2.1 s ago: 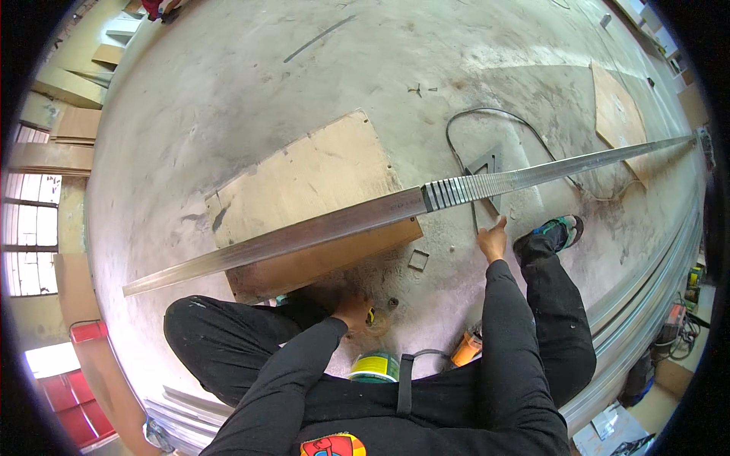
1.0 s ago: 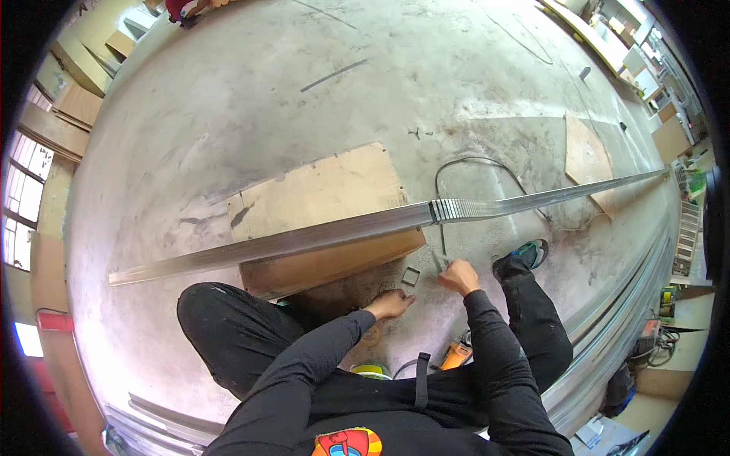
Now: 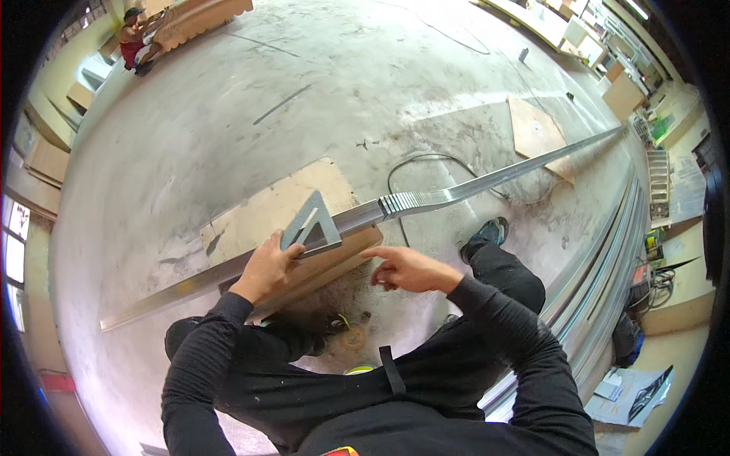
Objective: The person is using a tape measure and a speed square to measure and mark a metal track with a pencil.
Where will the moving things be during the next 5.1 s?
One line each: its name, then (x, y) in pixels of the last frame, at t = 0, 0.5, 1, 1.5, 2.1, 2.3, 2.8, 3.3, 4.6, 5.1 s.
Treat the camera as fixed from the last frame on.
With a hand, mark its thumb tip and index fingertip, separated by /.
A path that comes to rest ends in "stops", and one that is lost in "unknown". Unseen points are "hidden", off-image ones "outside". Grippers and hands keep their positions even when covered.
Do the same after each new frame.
short yellow pencil: hidden (359, 287) (363, 241) (356, 236) (347, 226) (348, 229) (346, 225) (366, 243) (350, 222) (367, 234)
left hand: (295, 265)/(301, 250) (301, 263)/(293, 237) (311, 259)/(290, 238) (315, 258)/(292, 238) (314, 259)/(291, 239) (313, 259)/(290, 239) (315, 259)/(292, 242) (315, 257)/(292, 236) stops
right hand: (380, 277)/(368, 268) (355, 292)/(359, 290) (365, 247)/(361, 238) (357, 238)/(357, 232) (349, 230)/(350, 226) (348, 231)/(348, 227) (348, 227)/(348, 225) (369, 246)/(369, 245) (352, 225)/(352, 225) (368, 237)/(369, 234)

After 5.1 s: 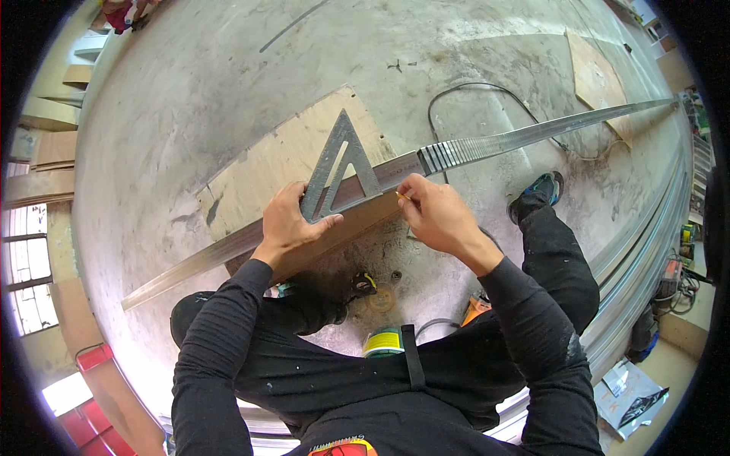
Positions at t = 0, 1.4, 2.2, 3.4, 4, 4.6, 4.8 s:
short yellow pencil: (401, 196) (409, 213) (391, 189) (406, 190) (394, 187) (393, 169) (416, 208)
right hand: (403, 201)/(404, 195) (408, 214)/(406, 212) (391, 193)/(393, 184) (407, 197)/(409, 190) (394, 189)/(398, 182) (396, 177)/(397, 173) (416, 210)/(414, 206)

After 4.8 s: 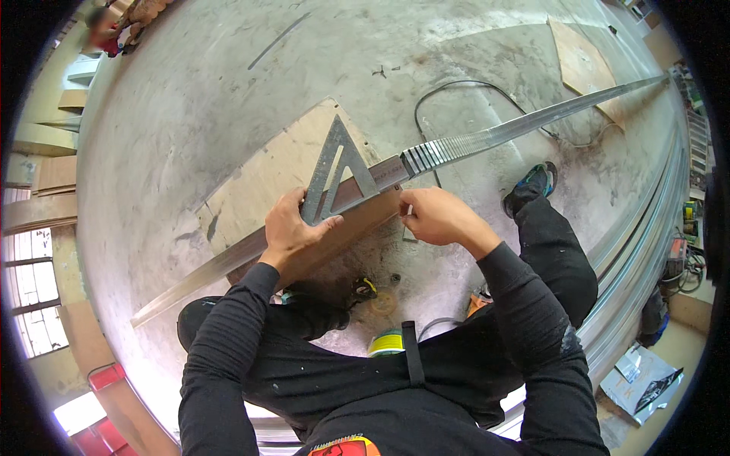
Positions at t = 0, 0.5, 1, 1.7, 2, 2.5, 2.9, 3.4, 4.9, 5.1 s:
short yellow pencil: (406, 210) (400, 192) (381, 173) (409, 203) (402, 190) (395, 186) (384, 172) (408, 206) (387, 167) (387, 167)
left hand: (339, 220)/(309, 194) (341, 217)/(311, 193) (342, 219)/(312, 193) (345, 217)/(313, 192) (346, 214)/(315, 190) (348, 215)/(315, 191) (348, 217)/(315, 193) (346, 215)/(316, 190) (351, 212)/(320, 190) (352, 212)/(320, 190)
right hand: (406, 212)/(404, 208) (398, 198)/(400, 188) (382, 178)/(383, 174) (409, 209)/(408, 202) (404, 194)/(405, 188) (394, 190)/(396, 183) (385, 173)/(386, 168) (410, 207)/(407, 204) (390, 172)/(392, 168) (391, 172)/(391, 169)

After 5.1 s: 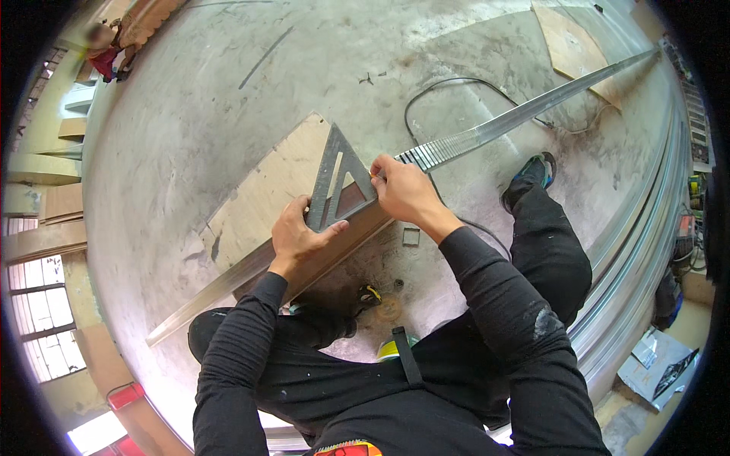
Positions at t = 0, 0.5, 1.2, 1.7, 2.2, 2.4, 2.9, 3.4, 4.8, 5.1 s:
grey metal speed square: (339, 182) (340, 178) (342, 178) (343, 177) (344, 175) (345, 174) (344, 175) (347, 177) (313, 220) (309, 228)
short yellow pencil: (374, 177) (407, 203) (379, 174) (382, 172) (408, 196) (404, 188) (396, 184) (385, 168) hidden hidden
left hand: (345, 224)/(313, 204) (347, 221)/(315, 200) (347, 221)/(315, 200) (349, 220)/(317, 199) (349, 217)/(318, 196) (350, 217)/(319, 197) (351, 217)/(318, 198) (352, 217)/(319, 198) (313, 262)/(288, 252) (329, 272)/(310, 263)
right hand: (378, 181)/(378, 177) (409, 208)/(408, 204) (380, 178)/(382, 175) (387, 180)/(386, 176) (412, 202)/(409, 196) (404, 192)/(405, 185) (396, 189)/(398, 181) (385, 172)/(386, 169) (380, 218)/(381, 214) (335, 251)/(337, 253)

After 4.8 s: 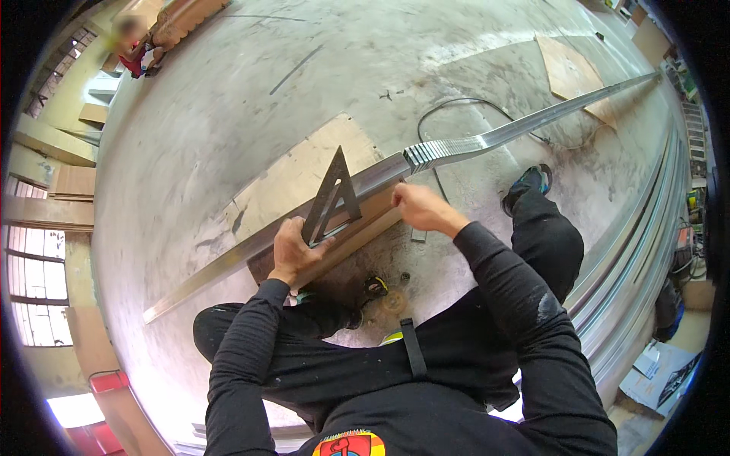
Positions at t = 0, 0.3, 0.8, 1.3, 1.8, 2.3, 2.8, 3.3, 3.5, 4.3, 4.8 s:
grey metal speed square: (334, 202) (332, 202) (340, 246) (342, 196) stops
short yellow pencil: hidden hidden hidden (373, 252) (384, 215) (373, 201) (371, 198) (370, 199) (370, 198) (369, 206) (385, 191)
left hand: (330, 240)/(308, 228) (346, 242)/(330, 235) (319, 256)/(335, 233) (334, 208)/(328, 199) (336, 215)/(330, 199) stops
right hand: (394, 202)/(395, 201) (353, 225)/(354, 231) (357, 220)/(358, 236) (365, 253)/(362, 249) (381, 217)/(381, 219) (376, 202)/(375, 198) (372, 200)/(372, 199) (372, 200)/(374, 201) (372, 200)/(374, 202) (377, 204)/(375, 213) (390, 195)/(383, 192)

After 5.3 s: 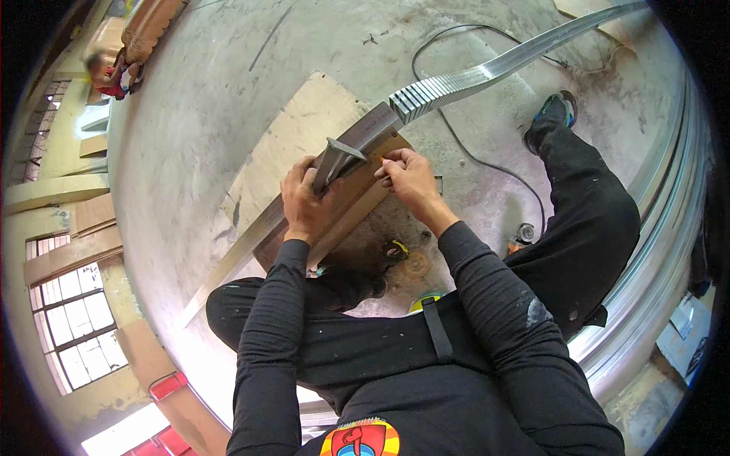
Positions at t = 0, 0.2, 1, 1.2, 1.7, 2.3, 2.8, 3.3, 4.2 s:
short yellow pencil: (383, 162) (381, 162) (376, 161) (374, 161) (375, 159) (391, 154) (382, 156) (379, 157) (395, 146)
right hand: (385, 161)/(382, 161) (383, 160)/(380, 161) (380, 161)/(380, 165) (380, 161)/(378, 165) (379, 157)/(376, 163) (394, 153)/(389, 153) (387, 155)/(383, 160) (384, 155)/(380, 162) (402, 146)/(395, 148)

